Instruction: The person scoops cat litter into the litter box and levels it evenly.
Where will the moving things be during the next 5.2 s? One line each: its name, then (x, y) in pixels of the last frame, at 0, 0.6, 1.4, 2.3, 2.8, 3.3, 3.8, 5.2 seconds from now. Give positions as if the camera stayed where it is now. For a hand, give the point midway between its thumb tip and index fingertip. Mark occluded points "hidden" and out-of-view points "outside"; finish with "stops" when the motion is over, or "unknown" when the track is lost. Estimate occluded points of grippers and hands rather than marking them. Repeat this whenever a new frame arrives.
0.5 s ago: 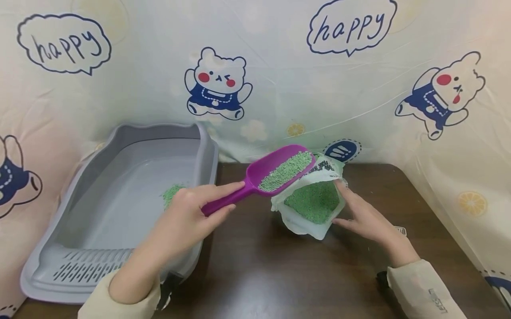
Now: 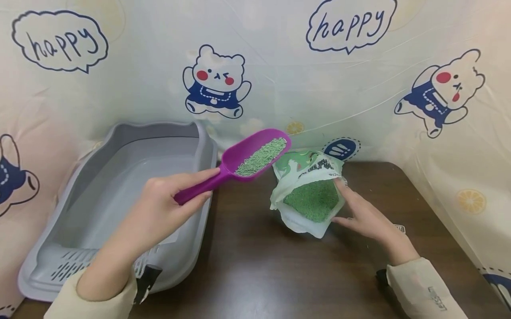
purple plastic scoop: (243, 161) (210, 158) (173, 155) (153, 166) (148, 170) (142, 176) (138, 185) (130, 202)
left hand: (207, 186) (176, 184) (138, 181) (119, 186) (115, 188) (109, 194) (106, 199) (98, 209)

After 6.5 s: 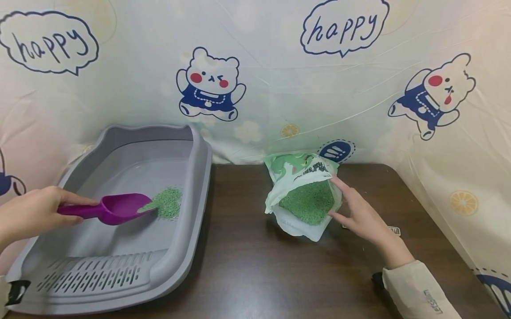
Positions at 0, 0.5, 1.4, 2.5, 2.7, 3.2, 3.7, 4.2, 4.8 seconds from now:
purple plastic scoop: (116, 208) (112, 205) (123, 171) (176, 157) (187, 158) (208, 161) (227, 165) (245, 177) (262, 191)
left hand: (77, 216) (74, 209) (86, 178) (143, 172) (153, 175) (174, 177) (194, 181) (211, 193) (225, 205)

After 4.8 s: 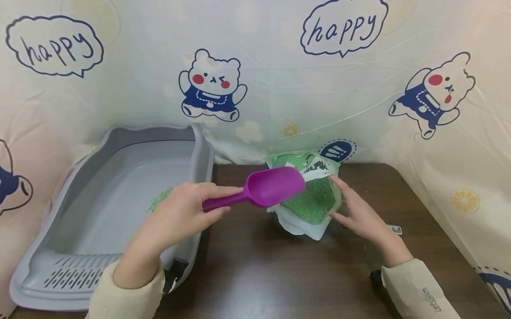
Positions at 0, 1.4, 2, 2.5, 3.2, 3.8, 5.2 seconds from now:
purple plastic scoop: (263, 189) (291, 213) (291, 206) (286, 203) (282, 201) (284, 199) (293, 193)
left hand: (227, 203) (262, 219) (268, 213) (263, 208) (260, 205) (264, 203) (278, 197)
right hand: (324, 195) (324, 195) (323, 195) (320, 196) (315, 197) stops

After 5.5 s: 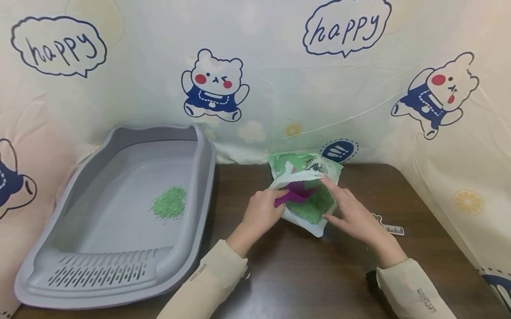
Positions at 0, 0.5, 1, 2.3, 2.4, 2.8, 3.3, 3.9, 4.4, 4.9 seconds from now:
purple plastic scoop: (295, 193) (295, 195) (296, 197) (293, 204) (293, 204) (296, 204) (287, 201) (270, 190) (260, 183) (246, 169)
left hand: (279, 197) (276, 202) (273, 206) (264, 217) (263, 217) (263, 218) (252, 217) (235, 209) (225, 204) (209, 192)

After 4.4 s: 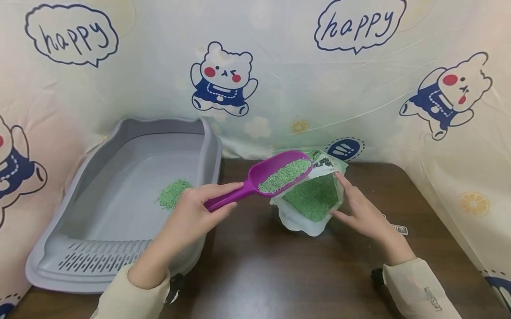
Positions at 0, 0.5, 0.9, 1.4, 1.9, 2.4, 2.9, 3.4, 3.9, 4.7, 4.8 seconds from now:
purple plastic scoop: (267, 177) (255, 163) (241, 150) (219, 142) (198, 140) (176, 144) (163, 149) (151, 156) (145, 163) (142, 175) (141, 178)
left hand: (232, 196) (217, 184) (202, 173) (180, 165) (158, 164) (137, 168) (127, 171) (114, 175) (107, 182) (106, 189) (105, 190)

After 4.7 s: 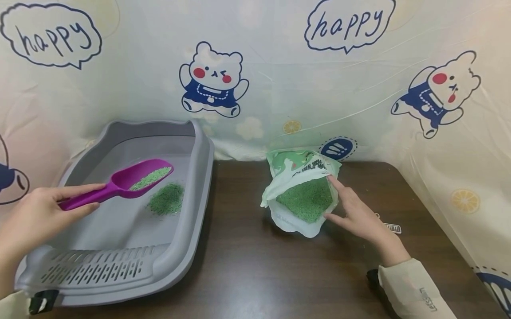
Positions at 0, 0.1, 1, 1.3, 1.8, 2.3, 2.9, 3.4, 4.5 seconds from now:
purple plastic scoop: (130, 181) (129, 183) (121, 191) (120, 193) (116, 196) (115, 195) (106, 194) (103, 186) (118, 169)
left hand: (91, 197) (90, 197) (83, 200) (83, 201) (81, 202) (80, 198) (68, 195) (63, 191) (89, 179)

